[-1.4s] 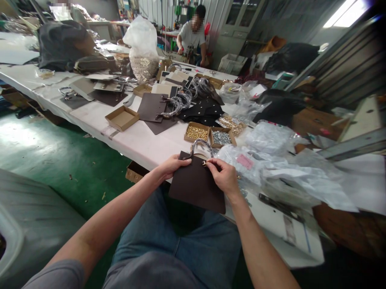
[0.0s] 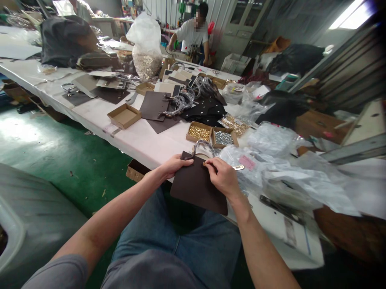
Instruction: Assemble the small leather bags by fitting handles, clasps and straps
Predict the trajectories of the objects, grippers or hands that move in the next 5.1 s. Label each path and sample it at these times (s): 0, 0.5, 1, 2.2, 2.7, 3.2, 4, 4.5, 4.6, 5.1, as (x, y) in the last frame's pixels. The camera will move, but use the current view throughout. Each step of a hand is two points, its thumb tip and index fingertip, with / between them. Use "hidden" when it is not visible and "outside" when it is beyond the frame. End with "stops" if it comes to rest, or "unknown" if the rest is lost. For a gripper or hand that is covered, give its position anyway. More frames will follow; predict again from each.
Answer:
right hand: (207, 163)/(205, 164) (207, 165)/(204, 166) (214, 165)/(211, 165) (209, 163)/(206, 163) (207, 165)/(203, 166) (205, 166)/(201, 167) stops

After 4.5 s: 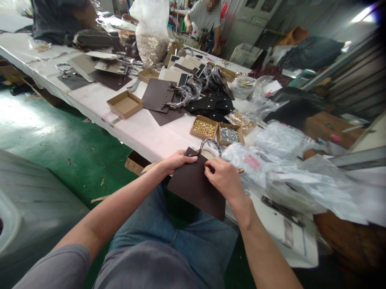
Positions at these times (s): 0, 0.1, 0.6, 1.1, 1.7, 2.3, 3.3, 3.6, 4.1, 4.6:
brown leather bag panel with handle: (197, 184) (196, 184) (197, 184) (198, 184) (198, 184) (199, 186) (197, 190) (201, 189) stops
small gold clasp: (206, 165) (206, 165) (206, 165) (206, 164) (206, 165) (206, 166) (211, 178) (209, 182) hidden hidden
left hand: (200, 160)/(197, 159) (200, 160)/(197, 159) (201, 160)/(198, 159) (201, 160)/(198, 160) (201, 161)/(197, 160) (201, 162)/(197, 161) (206, 178)/(207, 169) (203, 181)/(197, 171) (201, 180)/(192, 178) (199, 179)/(190, 181)
right hand: (208, 166)/(205, 168) (207, 166)/(204, 168) (210, 168)/(204, 166) (210, 168)/(204, 166) (209, 168)/(206, 168) (209, 169)/(204, 170) (214, 177)/(211, 174) (213, 178)/(208, 175) (216, 180)/(207, 179) (214, 180)/(207, 180)

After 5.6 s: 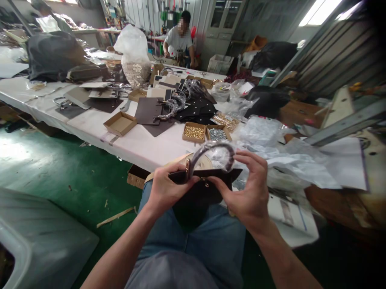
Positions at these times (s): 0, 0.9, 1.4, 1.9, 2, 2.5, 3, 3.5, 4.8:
brown leather bag panel with handle: (201, 189) (207, 189) (207, 190) (211, 192) (211, 195) (205, 186) (199, 189) (204, 184) (267, 209)
small gold clasp: (206, 185) hidden hidden hidden hidden (204, 184) (197, 175) (194, 175) hidden
left hand: (196, 178)/(191, 177) (199, 189)/(203, 187) (202, 206)/(214, 203) (204, 205)/(213, 201) (206, 204)/(214, 199) (200, 178)/(200, 179) (198, 175)/(193, 174) (194, 176)/(191, 177) (255, 210)/(244, 187)

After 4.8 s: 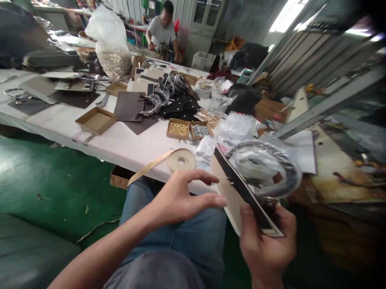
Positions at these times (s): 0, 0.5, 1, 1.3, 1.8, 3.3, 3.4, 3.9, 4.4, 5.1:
brown leather bag panel with handle: (241, 199) (212, 224) (199, 212) (195, 212) (187, 204) (188, 219) (188, 217) (189, 173) (182, 175) (182, 175)
left hand: (229, 204)/(220, 181) (182, 243)/(216, 207) (167, 216)/(186, 206) (168, 233)/(184, 223) (171, 233)/(183, 223) (179, 210)/(172, 210) (180, 199)/(170, 199) (178, 158)/(168, 159) (174, 157)/(163, 157) (173, 156)/(167, 150)
right hand: (240, 206)/(258, 203) (231, 236)/(250, 240) (218, 252)/(231, 261) (220, 253)/(230, 254) (217, 249)/(205, 236) (197, 211)/(195, 206) (196, 199)/(196, 194) (190, 154)/(192, 152) (185, 158)/(192, 159) (185, 158)/(188, 154)

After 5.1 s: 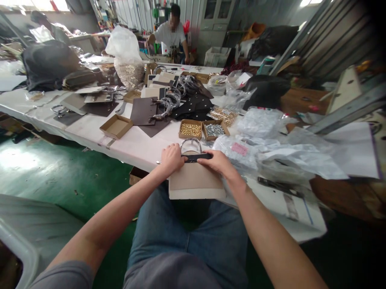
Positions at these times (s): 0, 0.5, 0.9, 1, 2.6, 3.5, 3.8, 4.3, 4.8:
small metal backing plate: hidden hidden hidden hidden hidden (261, 156) (217, 158) (195, 158) (190, 159)
left hand: (186, 157)/(180, 151) (187, 162)/(188, 160) stops
right hand: (198, 160)/(201, 155) (200, 160)/(202, 156) (200, 160)/(207, 149) (201, 160)/(208, 150) unknown

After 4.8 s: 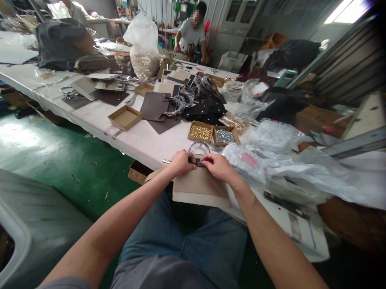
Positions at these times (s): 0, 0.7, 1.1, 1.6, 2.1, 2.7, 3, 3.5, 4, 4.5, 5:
dark metal hand tool: (285, 204) (285, 204) (285, 204) (285, 204) (285, 204) (285, 204) (285, 204) (285, 204) (285, 204) (280, 203) (283, 174)

